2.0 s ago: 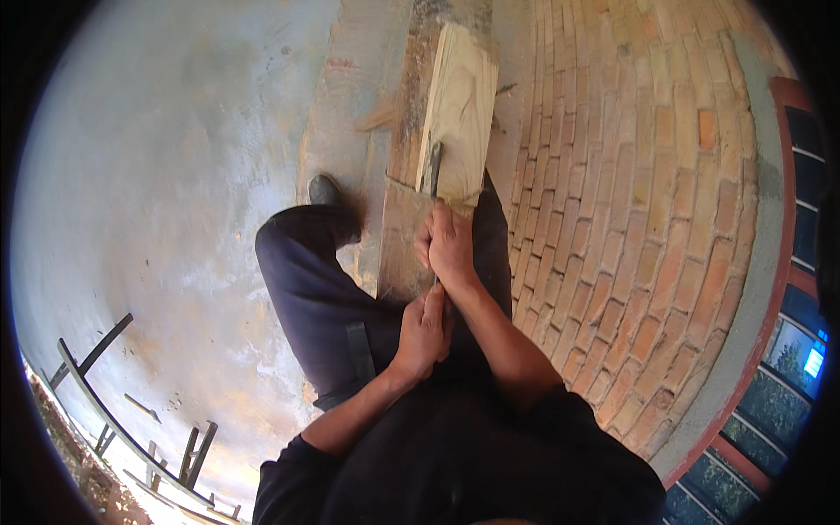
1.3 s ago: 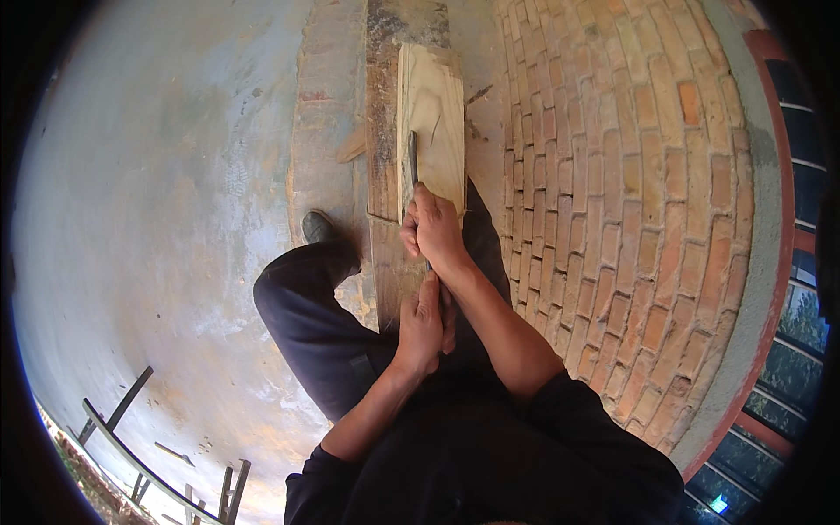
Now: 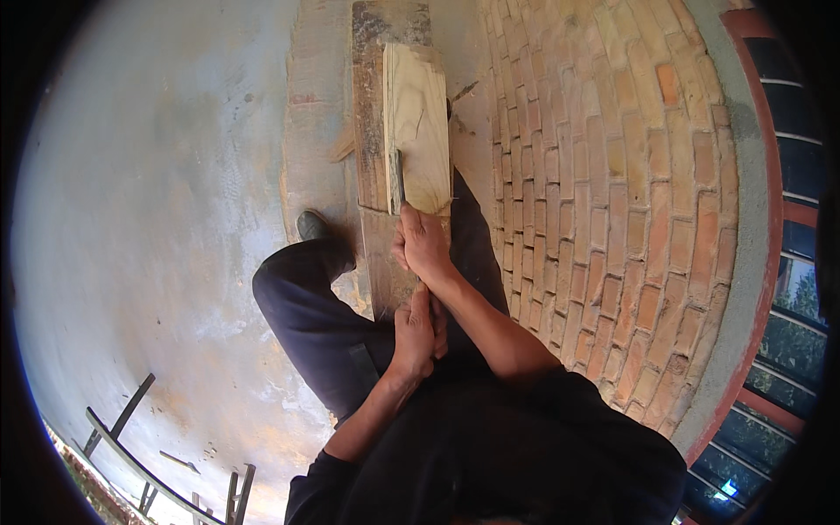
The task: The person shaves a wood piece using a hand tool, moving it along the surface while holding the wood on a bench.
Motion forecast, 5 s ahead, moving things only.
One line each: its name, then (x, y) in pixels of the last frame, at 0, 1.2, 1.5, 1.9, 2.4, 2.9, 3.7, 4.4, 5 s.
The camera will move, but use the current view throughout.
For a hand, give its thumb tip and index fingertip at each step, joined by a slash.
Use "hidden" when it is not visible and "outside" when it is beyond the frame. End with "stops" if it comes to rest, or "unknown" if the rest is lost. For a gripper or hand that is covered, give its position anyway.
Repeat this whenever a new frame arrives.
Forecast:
long metal shaving chisel: (402, 197) (401, 188) (404, 182) (402, 195) (405, 208) (402, 204) (404, 208) (403, 220) (403, 211)
left hand: (423, 278)/(435, 305) (423, 279)/(436, 302) (423, 278)/(437, 302) (423, 286)/(435, 314) (425, 295)/(437, 323) (424, 284)/(435, 311) (427, 296)/(440, 323) (421, 294)/(436, 326) (421, 289)/(436, 318)
right hand: (402, 193)/(411, 226) (405, 194)/(412, 228) (405, 195)/(410, 227) (404, 206)/(405, 242) (406, 214)/(412, 247) (402, 209)/(407, 239) (404, 216)/(410, 250) (404, 215)/(414, 249) (404, 209)/(411, 243)

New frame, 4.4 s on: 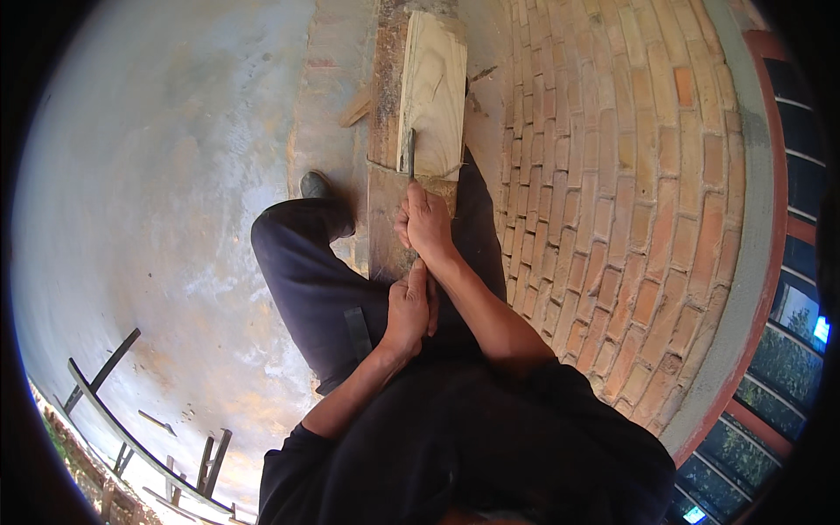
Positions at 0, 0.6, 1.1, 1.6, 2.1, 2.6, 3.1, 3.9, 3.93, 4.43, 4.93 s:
long metal shaving chisel: (411, 176) (412, 167) (413, 148) (415, 180) (412, 175) (412, 180) (412, 161) (406, 192) (408, 187) (412, 183) (411, 198)
left hand: (420, 253)/(432, 287) (421, 248)/(434, 280) (421, 240)/(433, 273) (423, 254)/(437, 284) (419, 261)/(438, 292) (421, 262)/(434, 297) (418, 253)/(431, 287) (416, 273)/(427, 304) (418, 271)/(429, 303) (421, 270)/(435, 297) (421, 276)/(432, 307)
right hand: (412, 172)/(419, 207) (412, 167)/(416, 201) (413, 159)/(414, 194) (414, 171)/(417, 207) (415, 178)/(420, 214) (414, 182)/(418, 216) (411, 173)/(415, 208) (410, 191)/(402, 230) (410, 189)/(404, 229) (416, 188)/(418, 225) (412, 199)/(417, 235)

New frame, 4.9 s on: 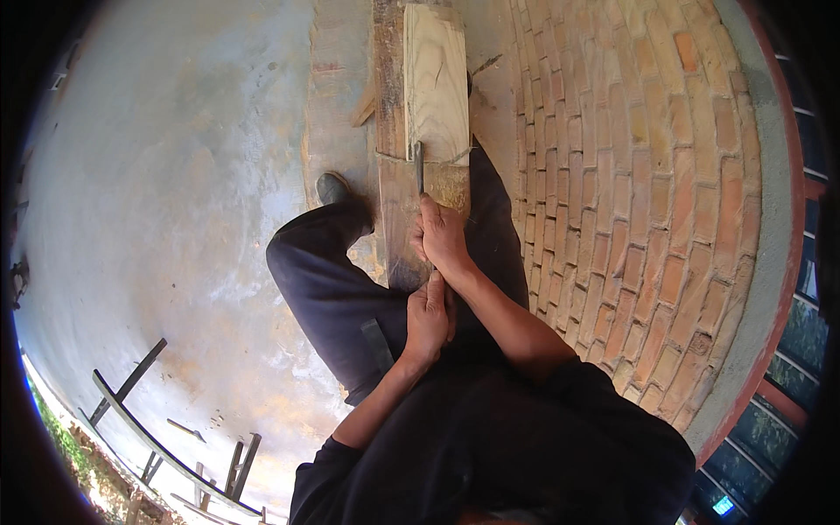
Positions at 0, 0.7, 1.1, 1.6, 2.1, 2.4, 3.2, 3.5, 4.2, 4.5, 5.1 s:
long metal shaving chisel: (421, 188) (421, 190) (419, 184) (420, 182) (421, 190) (423, 189) (418, 165) (419, 171) (419, 188) (422, 146) (418, 183)
left hand: (437, 265)/(450, 296) (434, 267)/(446, 297) (433, 266)/(447, 299) (432, 265)/(444, 297) (434, 273)/(449, 303) (439, 269)/(452, 298) (432, 246)/(443, 278) (433, 253)/(445, 284) (430, 280)/(449, 301) (428, 247)/(445, 264) (433, 272)/(446, 292)
right hand: (423, 189)/(431, 224) (421, 191)/(424, 226) (422, 191)/(428, 228) (421, 188)/(424, 222) (423, 196)/(432, 233) (425, 190)/(434, 227) (416, 174)/(421, 209) (419, 176)/(424, 211) (418, 194)/(415, 229) (411, 154)/(414, 185) (418, 185)/(421, 218)

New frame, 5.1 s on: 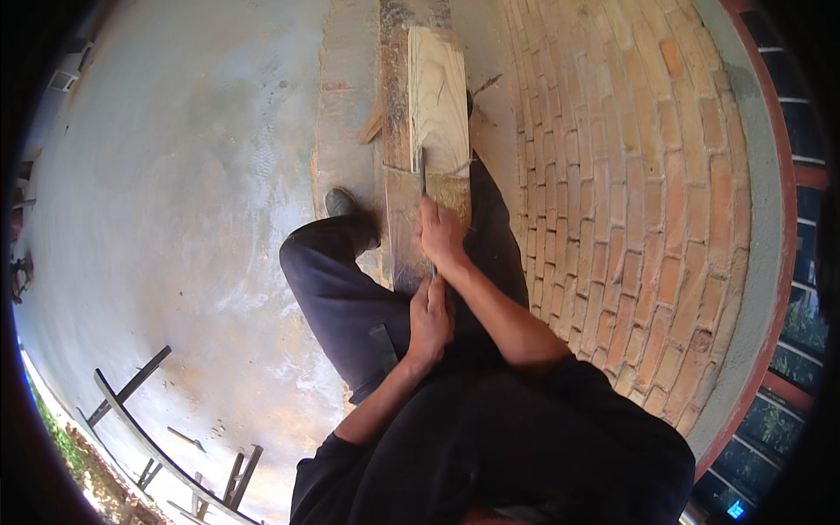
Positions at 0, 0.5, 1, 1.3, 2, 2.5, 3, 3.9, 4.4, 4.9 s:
long metal shaving chisel: (424, 192) (424, 179) (423, 207) (423, 205) (427, 198) (425, 193) (424, 187) (422, 209) (430, 217) (457, 235)
left hand: (438, 275)/(449, 294) (434, 271)/(445, 294) (433, 287)/(444, 306) (436, 281)/(449, 301) (438, 281)/(451, 298) (436, 277)/(451, 294) (445, 270)/(453, 290) (436, 286)/(446, 304) (438, 304)/(444, 321) (459, 315)/(456, 328)
right hand: (424, 194)/(427, 226) (425, 188)/(427, 223) (427, 209)/(429, 242) (426, 201)/(429, 234) (425, 200)/(429, 229) (423, 194)/(428, 222) (426, 181)/(429, 213) (423, 205)/(421, 235) (431, 221)/(424, 253) (444, 237)/(435, 258)

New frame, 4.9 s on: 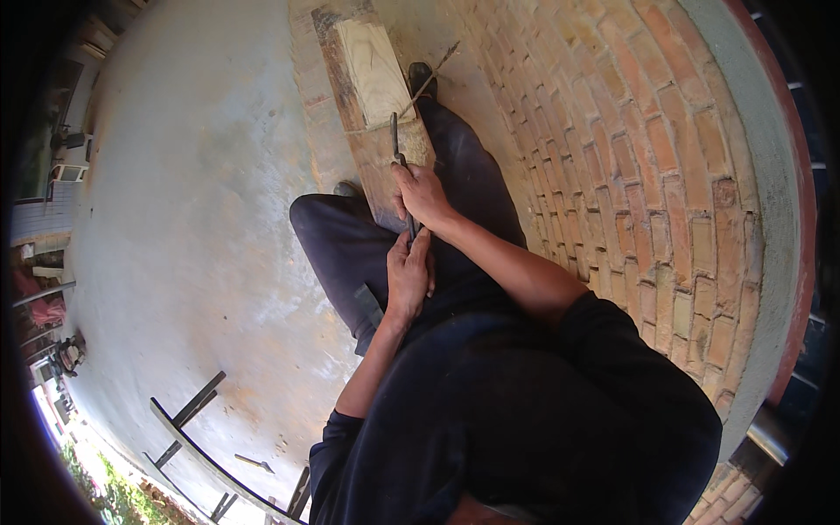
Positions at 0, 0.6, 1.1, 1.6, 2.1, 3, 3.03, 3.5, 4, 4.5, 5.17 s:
long metal shaving chisel: (399, 157) (389, 158) (379, 144) (373, 137) (356, 93) (374, 141) (374, 141) (375, 146) (374, 150) (365, 126) (345, 80)
left hand: (423, 230)/(427, 246) (418, 223)/(424, 236) (407, 205)/(420, 218) (399, 197)/(417, 210) (384, 151)/(403, 160) (396, 205)/(410, 218) (397, 205)/(410, 218) (393, 205)/(408, 217) (386, 206)/(409, 209) (382, 204)/(404, 206) (373, 149)/(389, 156)
right hand: (392, 166)/(394, 189) (383, 168)/(386, 189) (377, 157)/(382, 179) (375, 142)/(379, 165) (363, 102)/(369, 124) (369, 150)/(375, 173) (369, 150)/(376, 173) (371, 154)/(379, 182) (374, 158)/(390, 164) (360, 142)/(365, 138) (344, 91)/(349, 104)

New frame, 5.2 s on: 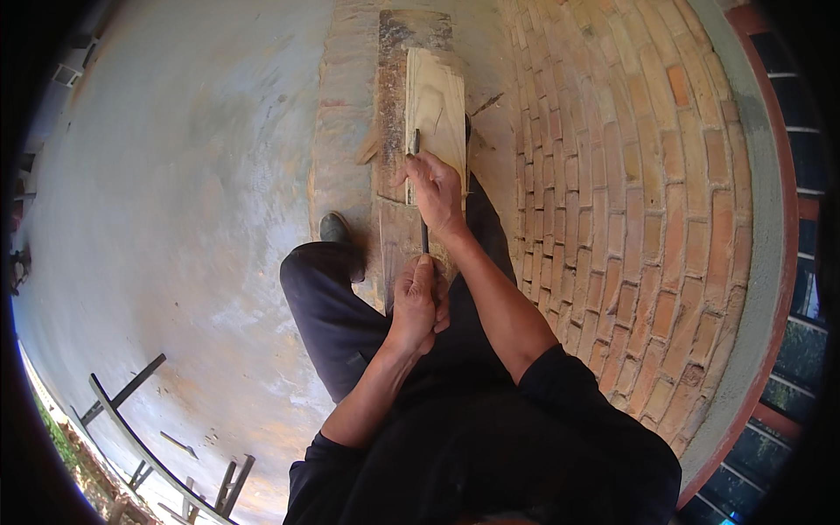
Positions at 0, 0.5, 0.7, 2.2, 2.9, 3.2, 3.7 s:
long metal shaving chisel: (416, 148) (415, 193) (417, 158) (419, 186) (419, 234) (418, 238) (422, 215)
left hand: (425, 257)/(440, 270) (432, 296)/(439, 313) (430, 276)/(439, 294) (426, 271)/(439, 288) (430, 311)/(443, 329) (428, 312)/(439, 331) (429, 301)/(441, 318)
right hand: (409, 160)/(405, 174) (406, 201)/(415, 225) (407, 177)/(415, 202) (406, 195)/(411, 208) (411, 245)/(409, 242) (411, 240)/(413, 244) (416, 221)/(414, 241)

